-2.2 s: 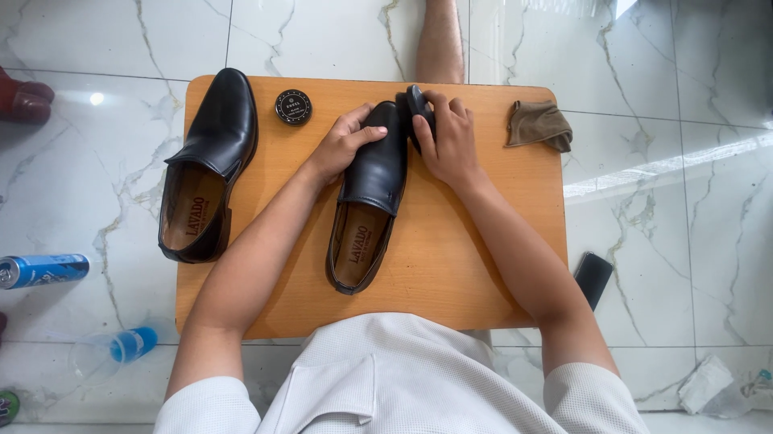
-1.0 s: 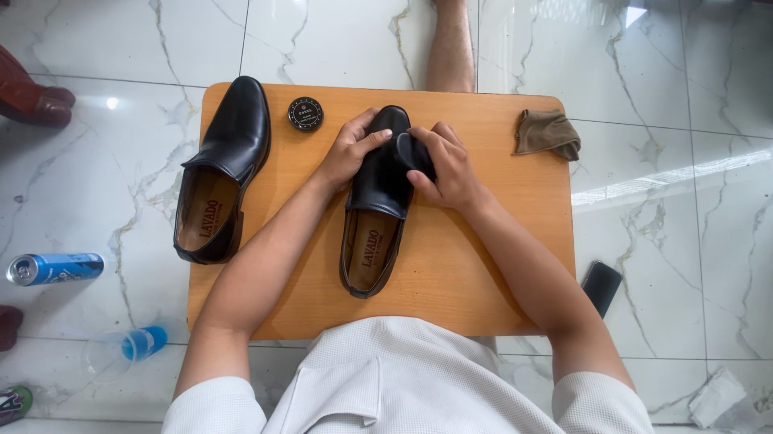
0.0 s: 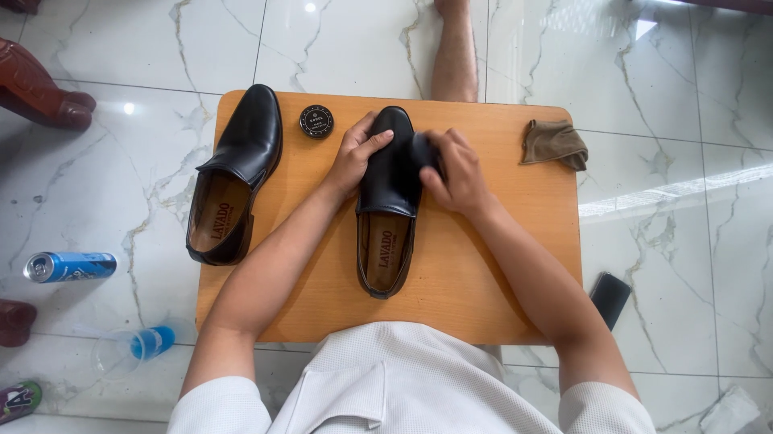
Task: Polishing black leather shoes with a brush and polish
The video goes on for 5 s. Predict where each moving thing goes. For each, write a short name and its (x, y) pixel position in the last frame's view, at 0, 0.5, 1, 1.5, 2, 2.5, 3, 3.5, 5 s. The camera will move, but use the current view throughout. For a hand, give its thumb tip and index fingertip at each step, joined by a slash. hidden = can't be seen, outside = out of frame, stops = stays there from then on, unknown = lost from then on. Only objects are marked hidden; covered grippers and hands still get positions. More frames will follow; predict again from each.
black leather loafer: (388, 200) (389, 199) (388, 197) (391, 198) (398, 204) (398, 189) (401, 178) stops
black shoe brush: (423, 153) (418, 159) (418, 156) (423, 129) (438, 123) (421, 161) (374, 221) (364, 244) (370, 237)
left hand: (389, 132)/(395, 120) (389, 131)/(394, 116) (387, 129)/(391, 119) (388, 130)/(395, 111) (387, 198)/(414, 145) (400, 152)/(413, 137) (386, 155)/(386, 156) (386, 151)/(388, 150) (383, 158)/(391, 152)
right hand: (417, 170)/(421, 136) (415, 176)/(416, 140) (414, 174)/(420, 141) (418, 144)/(431, 119) (445, 122)/(440, 110) (425, 183)/(408, 146) (361, 255)/(356, 201) (340, 280)/(335, 248) (342, 268)/(349, 229)

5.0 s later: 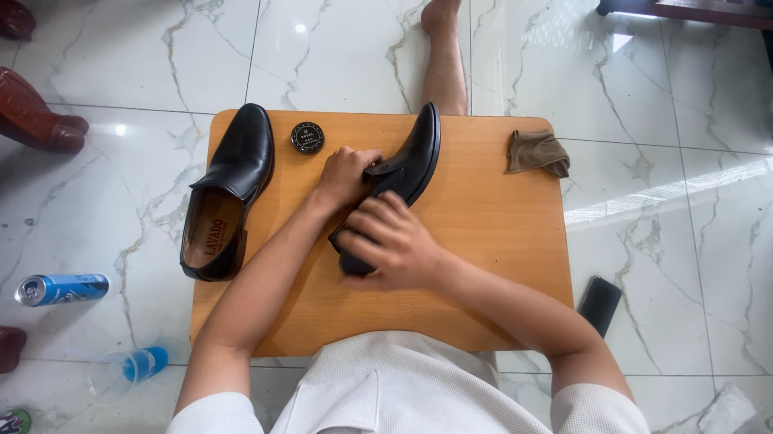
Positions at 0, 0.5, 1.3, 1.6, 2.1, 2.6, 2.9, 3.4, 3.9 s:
black shoe brush: (361, 246) (378, 220) (368, 230) (390, 199) (389, 199) (384, 205) (366, 232) (366, 230) (376, 218)
right hand: (334, 277)/(340, 239) (346, 244)/(360, 201) (334, 258)/(350, 213) (358, 218)/(379, 178) (358, 220)/(375, 179) (352, 224)/(373, 185) (333, 264)/(346, 219) (334, 258)/(346, 218) (344, 241)/(360, 201)

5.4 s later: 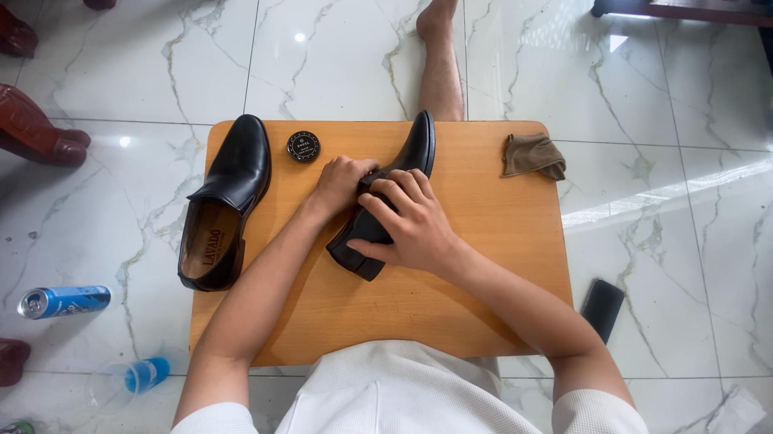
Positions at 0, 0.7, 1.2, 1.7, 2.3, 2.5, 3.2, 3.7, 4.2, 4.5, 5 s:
black shoe brush: (376, 218) (357, 246) (361, 234) (377, 215) (366, 232) (381, 209) (399, 186) (408, 176) (435, 142) (433, 143) (414, 144)
left hand: (369, 178)/(375, 173) (369, 177)/(376, 173) (370, 175)/(374, 176) (365, 179)/(373, 174) (368, 177)/(377, 170) (368, 177)/(377, 170) (372, 178)/(374, 173) (373, 181)/(379, 174) (390, 178)/(380, 158) (370, 155)/(369, 135) (388, 173)/(387, 113)
right hand: (344, 240)/(362, 200) (327, 277)/(339, 233) (332, 265)/(346, 220) (346, 242)/(361, 199) (335, 262)/(348, 217) (350, 236)/(366, 193) (369, 211)/(381, 169) (381, 200)/(391, 160) (413, 150)/(444, 139) (415, 155)/(443, 146) (428, 143)/(434, 147)

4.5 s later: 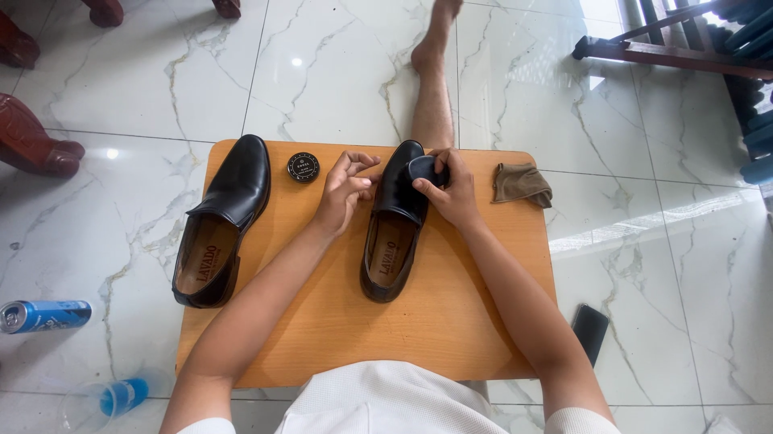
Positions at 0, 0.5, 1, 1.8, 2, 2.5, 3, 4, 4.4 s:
black leather loafer: (396, 218) (391, 228) (377, 230) (370, 230) (373, 235) (372, 238) (376, 240) (380, 241) (381, 245)
black shoe brush: (428, 170) (411, 170) (403, 189) (397, 181) (400, 182) (402, 181) (405, 172) stops
left hand: (369, 180)/(368, 161) (386, 196)/(385, 141) (376, 187)/(380, 144) (369, 185)/(381, 144) (374, 193)/(385, 142) (371, 193)/(383, 144) (380, 199)/(389, 148) stops
right hand: (411, 181)/(437, 174) (424, 169)/(429, 174) (407, 186)/(405, 169) (394, 195)/(404, 157) (393, 206)/(406, 155) (392, 200)/(405, 154) (397, 189)/(409, 149) (401, 194)/(414, 148) (404, 201)/(416, 148)

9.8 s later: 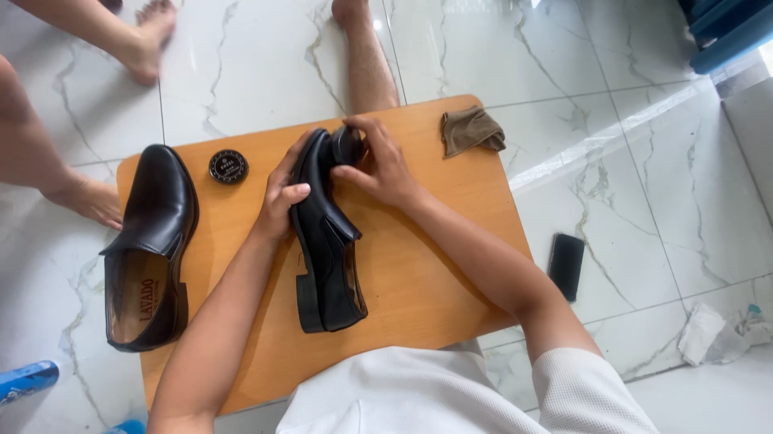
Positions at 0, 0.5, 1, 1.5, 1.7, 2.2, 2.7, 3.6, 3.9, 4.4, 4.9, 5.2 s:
black leather loafer: (324, 231) (321, 230) (319, 232) (318, 235) (316, 235) (306, 247) (305, 251) (307, 251) (308, 249) (309, 250) stops
black shoe brush: (345, 147) (338, 162) (342, 151) (342, 151) (339, 166) (321, 201) (321, 204) (311, 267) (309, 290) (313, 312) (310, 254) (310, 264)
left hand: (305, 188)/(310, 128) (303, 183)/(311, 125) (300, 183)/(311, 124) (304, 185)/(315, 128) (305, 182)/(317, 127) (304, 178)/(326, 132) (311, 180)/(333, 141) (318, 182)/(333, 142) stops
right hand: (333, 173)/(345, 120) (334, 196)/(337, 130) (335, 178)/(346, 122) (335, 181)/(350, 120) (334, 205)/(339, 132) (310, 249)/(299, 168) (311, 258)/(298, 183) (323, 305)/(284, 253) (326, 329)/(280, 281) (335, 348)/(285, 307) (317, 290)/(292, 236) (323, 299)/(289, 247)

